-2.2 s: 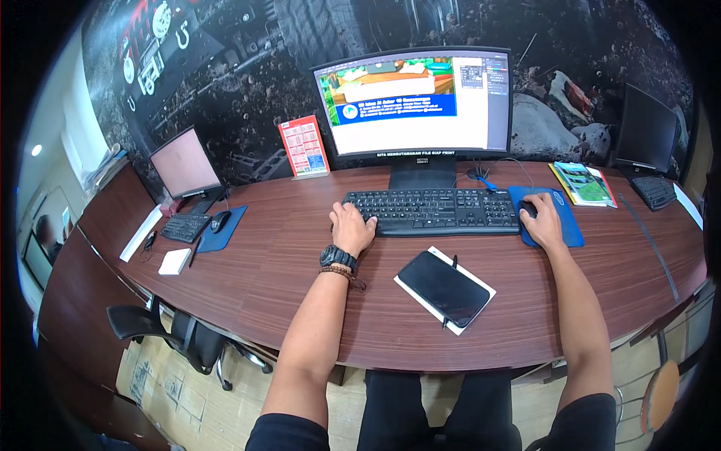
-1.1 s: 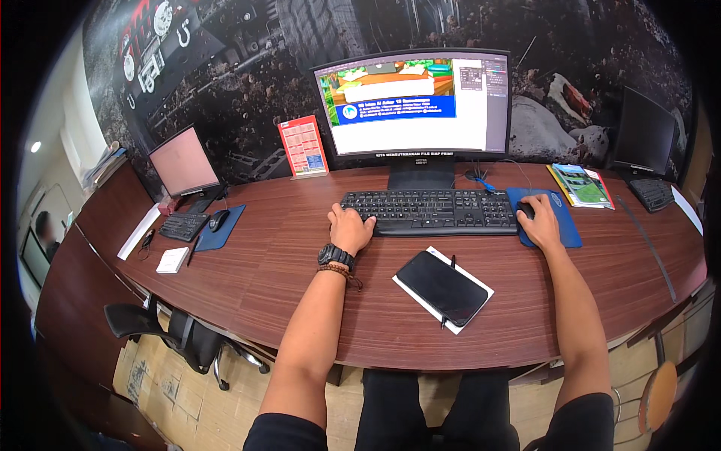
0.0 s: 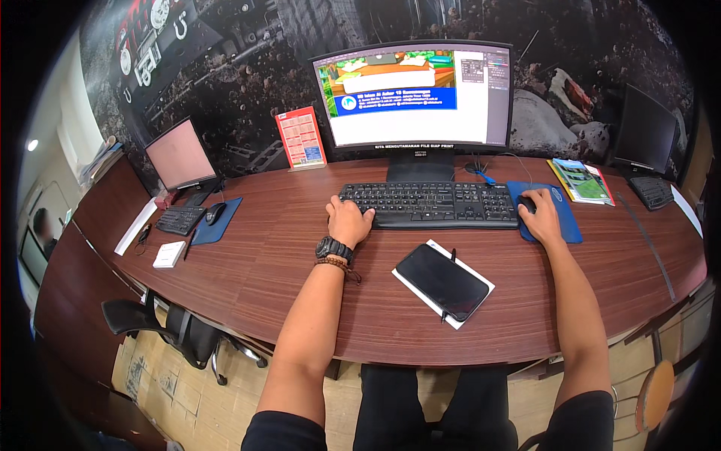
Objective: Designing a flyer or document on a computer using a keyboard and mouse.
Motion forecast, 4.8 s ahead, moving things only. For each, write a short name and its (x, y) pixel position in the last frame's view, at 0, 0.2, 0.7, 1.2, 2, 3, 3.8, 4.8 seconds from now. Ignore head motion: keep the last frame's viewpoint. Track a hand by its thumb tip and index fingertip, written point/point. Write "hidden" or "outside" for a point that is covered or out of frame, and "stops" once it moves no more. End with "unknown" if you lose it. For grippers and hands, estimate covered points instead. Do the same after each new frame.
left hand: (371, 213)/(351, 212) (371, 213)/(351, 213) (376, 211)/(366, 203) (374, 210)/(364, 198) (371, 212)/(354, 206) (378, 210)/(372, 204) stops

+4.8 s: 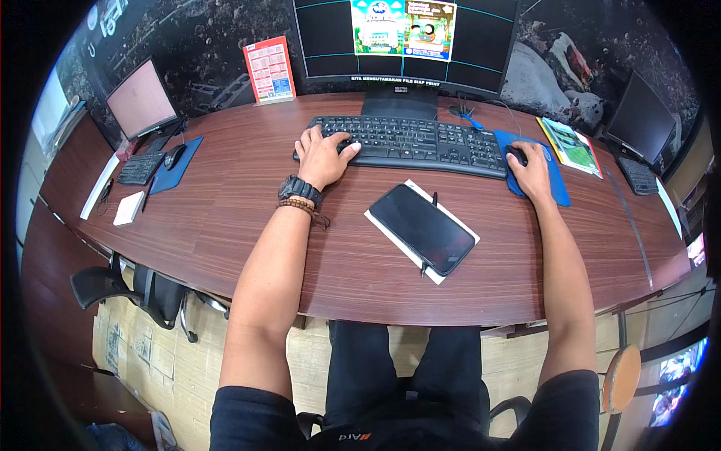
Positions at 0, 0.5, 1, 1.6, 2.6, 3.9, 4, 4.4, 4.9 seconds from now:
left hand: (356, 147)/(345, 137) (357, 148)/(346, 137) (358, 148)/(346, 137) (351, 143)/(327, 135) (357, 141)/(327, 125) (357, 147)/(344, 136) stops

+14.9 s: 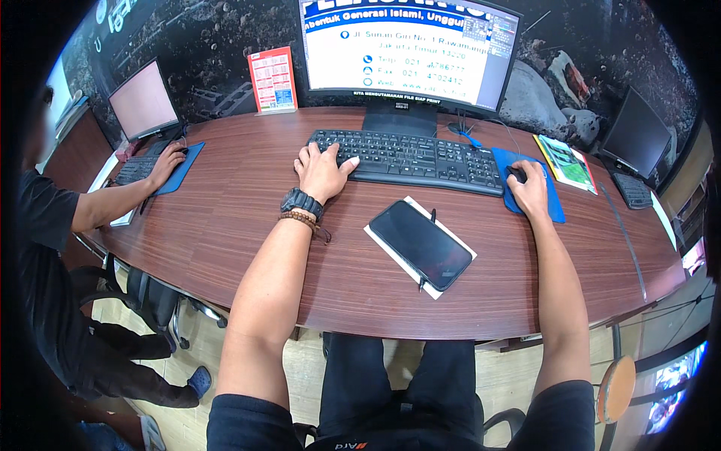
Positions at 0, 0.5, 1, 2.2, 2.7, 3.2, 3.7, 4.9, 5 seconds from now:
left hand: (354, 162)/(333, 146) (354, 162)/(333, 146) (347, 162)/(320, 158) (348, 164)/(319, 159) (346, 162)/(320, 149) stops

